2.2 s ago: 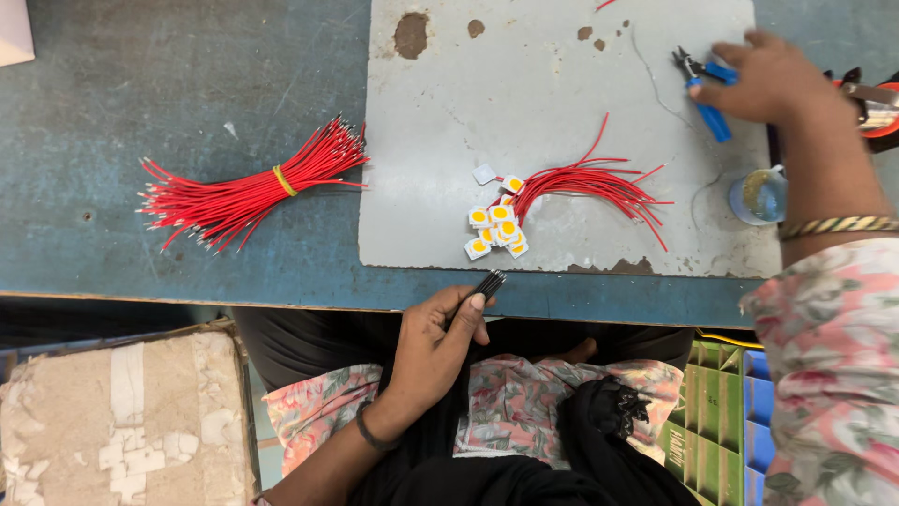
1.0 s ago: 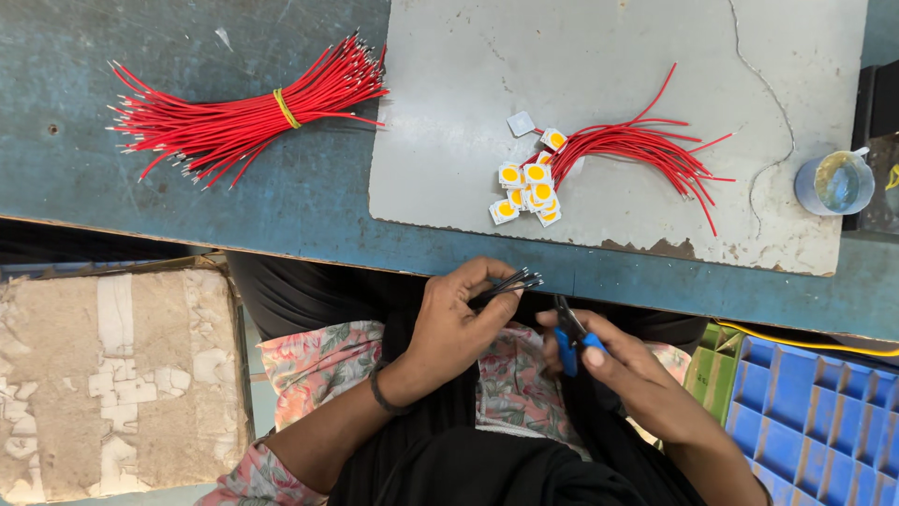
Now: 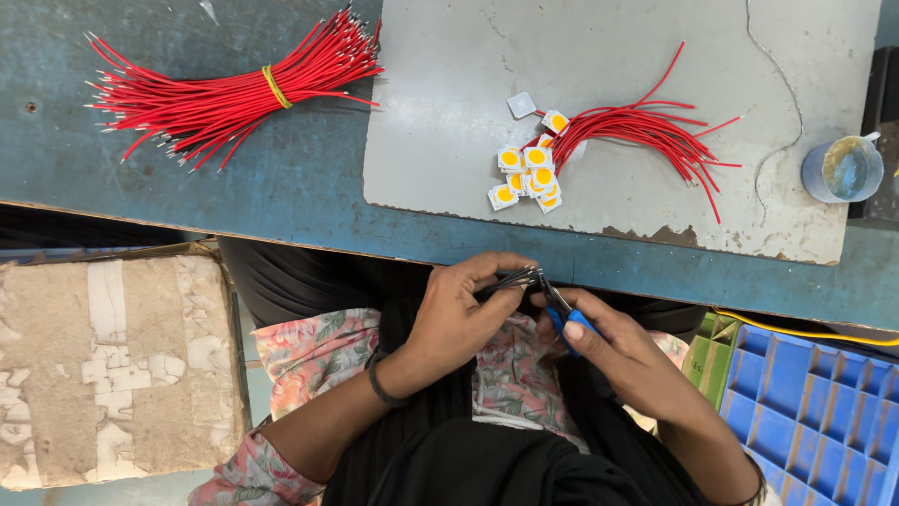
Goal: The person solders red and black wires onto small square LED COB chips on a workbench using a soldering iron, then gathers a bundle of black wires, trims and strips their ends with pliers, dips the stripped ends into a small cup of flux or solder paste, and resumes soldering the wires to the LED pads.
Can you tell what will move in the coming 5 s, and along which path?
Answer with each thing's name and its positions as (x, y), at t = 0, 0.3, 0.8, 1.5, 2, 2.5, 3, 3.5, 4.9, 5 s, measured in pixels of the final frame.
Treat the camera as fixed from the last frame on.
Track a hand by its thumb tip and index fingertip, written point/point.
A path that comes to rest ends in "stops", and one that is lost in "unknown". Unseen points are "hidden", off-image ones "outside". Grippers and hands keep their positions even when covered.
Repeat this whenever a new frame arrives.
blue-handled cutting pliers: (563, 313) (565, 309) (566, 309) (567, 311) (546, 323) (552, 322) (548, 322) (554, 318) (547, 329) (546, 329)
bundle of black wires: (503, 284) (503, 284) (506, 286) (504, 289) (490, 294) (482, 275) (484, 274) (486, 283) (488, 293) (488, 293)
left hand: (516, 288)/(530, 264) (521, 286)/(532, 266) (523, 290)/(537, 267) (522, 292)/(536, 272) (508, 297)/(521, 288) (491, 279)/(511, 281) (496, 276)/(511, 285) (509, 282)/(516, 284) (514, 297)/(517, 293) (510, 297)/(516, 292)
right hand: (569, 326)/(542, 307) (569, 322)/(542, 301) (569, 321)/(545, 300) (566, 322)/(542, 309) (548, 332)/(523, 327) (559, 328)/(527, 318) (557, 330)/(524, 320) (562, 325)/(528, 311) (554, 337)/(518, 318) (553, 338)/(517, 319)

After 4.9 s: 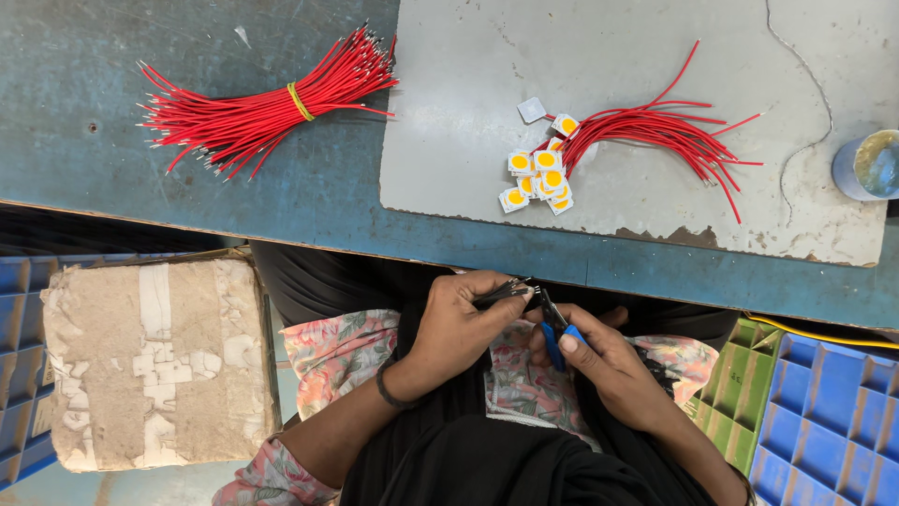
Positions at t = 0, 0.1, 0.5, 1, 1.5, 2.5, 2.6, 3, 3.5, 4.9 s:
left hand: (522, 298)/(527, 294) (519, 297)/(526, 293) (514, 298)/(523, 290) (516, 302)/(523, 289) (518, 300)/(523, 286) (517, 304)/(512, 282) (523, 306)/(516, 283) (518, 308)/(527, 291) stops
right hand: (563, 337)/(529, 319) (562, 339)/(528, 321) (560, 340)/(530, 325) (560, 340)/(530, 322) (560, 338)/(530, 323) (569, 342)/(539, 322) (579, 347)/(546, 325) (578, 348)/(547, 328) (567, 346)/(538, 326) (558, 342)/(536, 320)

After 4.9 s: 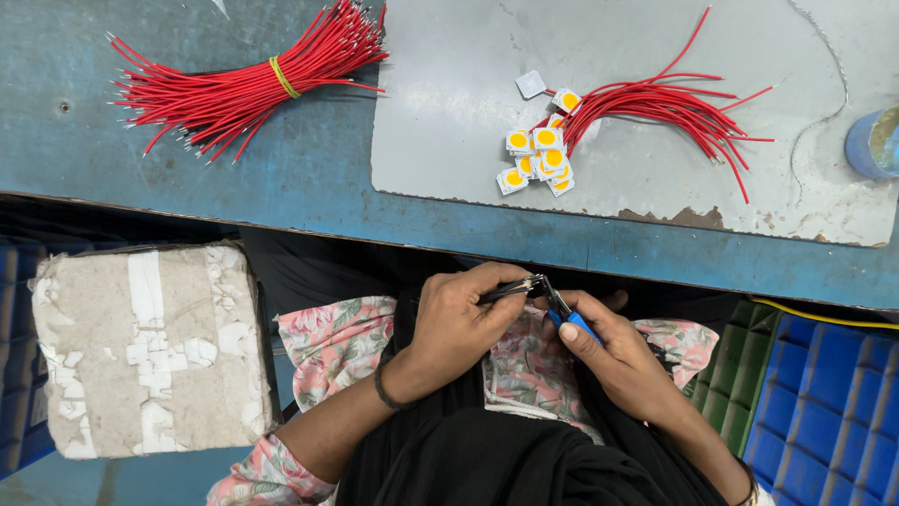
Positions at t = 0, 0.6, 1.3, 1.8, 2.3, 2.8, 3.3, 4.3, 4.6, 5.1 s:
blue-handled cutting pliers: (566, 316) (570, 318) (579, 318) (576, 321) (573, 322) (571, 322) (575, 316) outside outside outside
bundle of black wires: (506, 291) (501, 290) (515, 279) (518, 277) (518, 277) (518, 275) (511, 285) (495, 279) (553, 264) (600, 256)
left hand: (520, 291)/(525, 276) (518, 291)/(521, 282) (520, 281)/(518, 280) (520, 280)/(524, 279) (515, 277)/(516, 286) (521, 279)/(521, 281) (523, 283)/(517, 280) (485, 287)/(499, 294) (546, 274)/(559, 281) (592, 271)/(596, 290)
right hand: (561, 326)/(538, 305) (568, 324)/(542, 316) (583, 328)/(555, 315) (579, 330)/(550, 314) (577, 331)/(546, 317) (576, 332)/(546, 318) (578, 326)/(550, 309) outside (603, 291)/(602, 254) (612, 256)/(578, 246)

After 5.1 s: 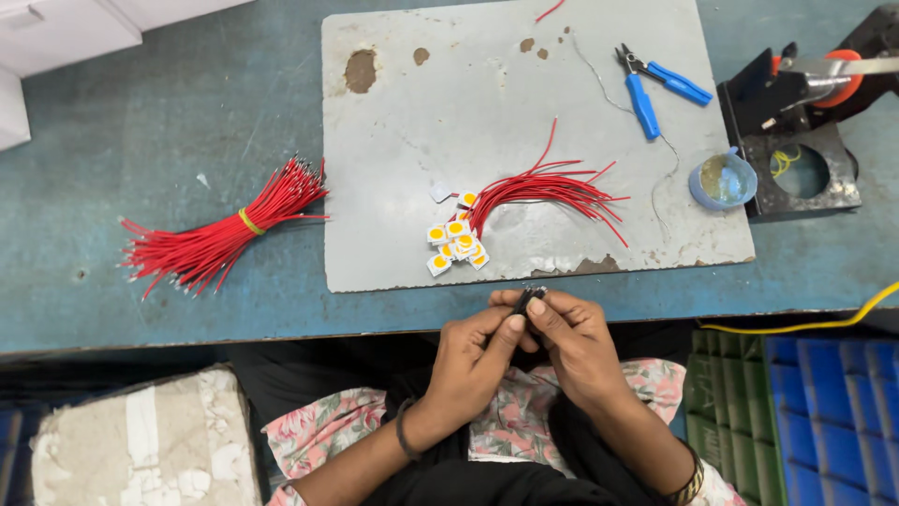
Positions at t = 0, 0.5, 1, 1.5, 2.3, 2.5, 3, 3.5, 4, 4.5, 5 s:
bundle of black wires: (524, 306) (502, 312) (504, 309) (505, 310) (498, 308) (503, 312) (500, 316) (495, 313) (493, 316) (492, 318) (497, 323)
left hand: (516, 320)/(528, 336) (491, 328)/(501, 332) (493, 327)/(504, 328) (495, 329)/(504, 332) (491, 325)/(499, 326) (494, 329)/(503, 325) (487, 336)/(491, 326) (487, 332)/(501, 330) (492, 333)/(503, 329) (491, 335)/(503, 341) (493, 341)/(504, 349)
right hand: (535, 305)/(508, 301) (505, 318)/(486, 304) (507, 315)/(486, 304) (508, 319)/(496, 311) (504, 315)/(487, 304) (502, 315)/(487, 307) (497, 321)/(484, 311) (499, 314)/(474, 307) (504, 313)/(472, 305) (504, 316)/(480, 308) (501, 321)/(498, 287)

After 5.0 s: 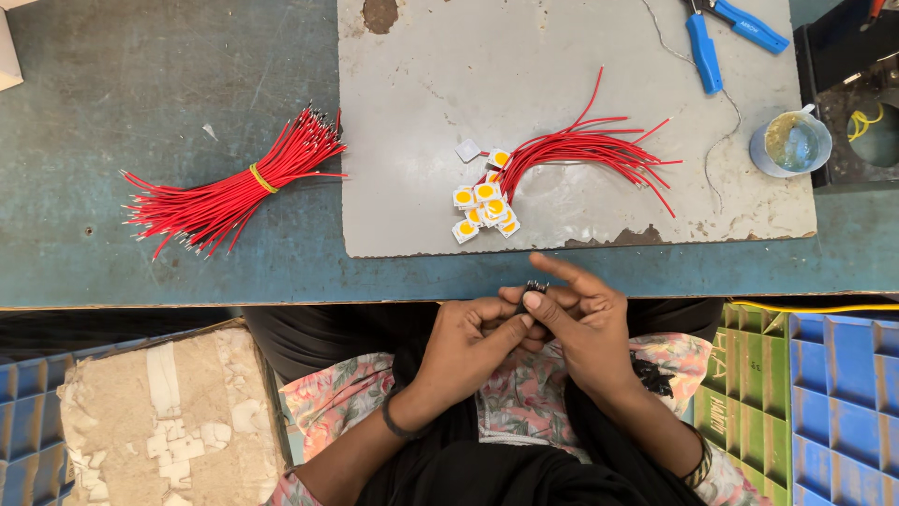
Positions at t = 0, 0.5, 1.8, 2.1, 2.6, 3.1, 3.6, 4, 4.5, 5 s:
bundle of black wires: (528, 298) (530, 297) (534, 291) (531, 292) (529, 291) (530, 293) (529, 296) (529, 296) (549, 308) (539, 312)
left hand: (524, 316)/(534, 325) (528, 313)/(539, 328) (532, 310)/(547, 308) (529, 308)/(538, 299) (522, 309)/(531, 304) (532, 310)/(541, 333) (532, 313)/(539, 336) (530, 314)/(543, 333) (547, 319)/(548, 327) (527, 322)/(532, 334)
right hand: (533, 297)/(531, 260) (535, 296)/(529, 267) (535, 294)/(533, 263) (538, 291)/(535, 264) (532, 291)/(529, 265) (535, 291)/(532, 265) (537, 296)/(536, 265) (536, 293)/(530, 268) (560, 293)/(548, 279) (748, 190)/(885, 110)

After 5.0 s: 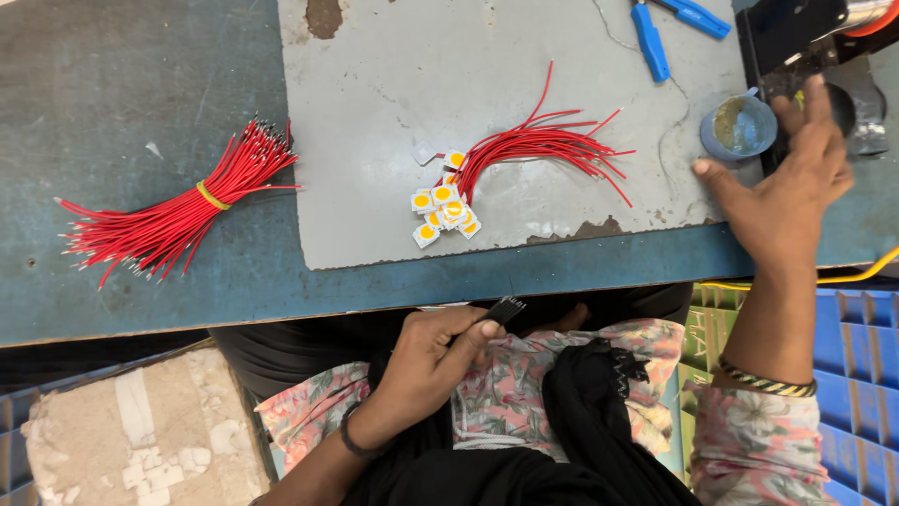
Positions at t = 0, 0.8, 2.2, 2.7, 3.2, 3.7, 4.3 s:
bundle of black wires: (501, 312) (529, 323) (546, 342) (555, 346) (545, 337) (536, 334) (532, 338)
small blue cup of flux: (739, 128) (572, 293) (559, 315) (555, 322) (571, 297) stops
left hand: (490, 323)/(497, 334) (519, 331)/(517, 367) (530, 342)/(524, 377) (538, 345)/(528, 381) (529, 339)/(521, 376) (519, 338)/(510, 368) (521, 344)/(505, 364)
right hand: (701, 175)/(820, 91) (557, 324)/(645, 263) (554, 323)/(656, 321) (553, 332)/(653, 328) (563, 309)/(673, 289) (559, 316)/(680, 294) (559, 322)/(678, 294)

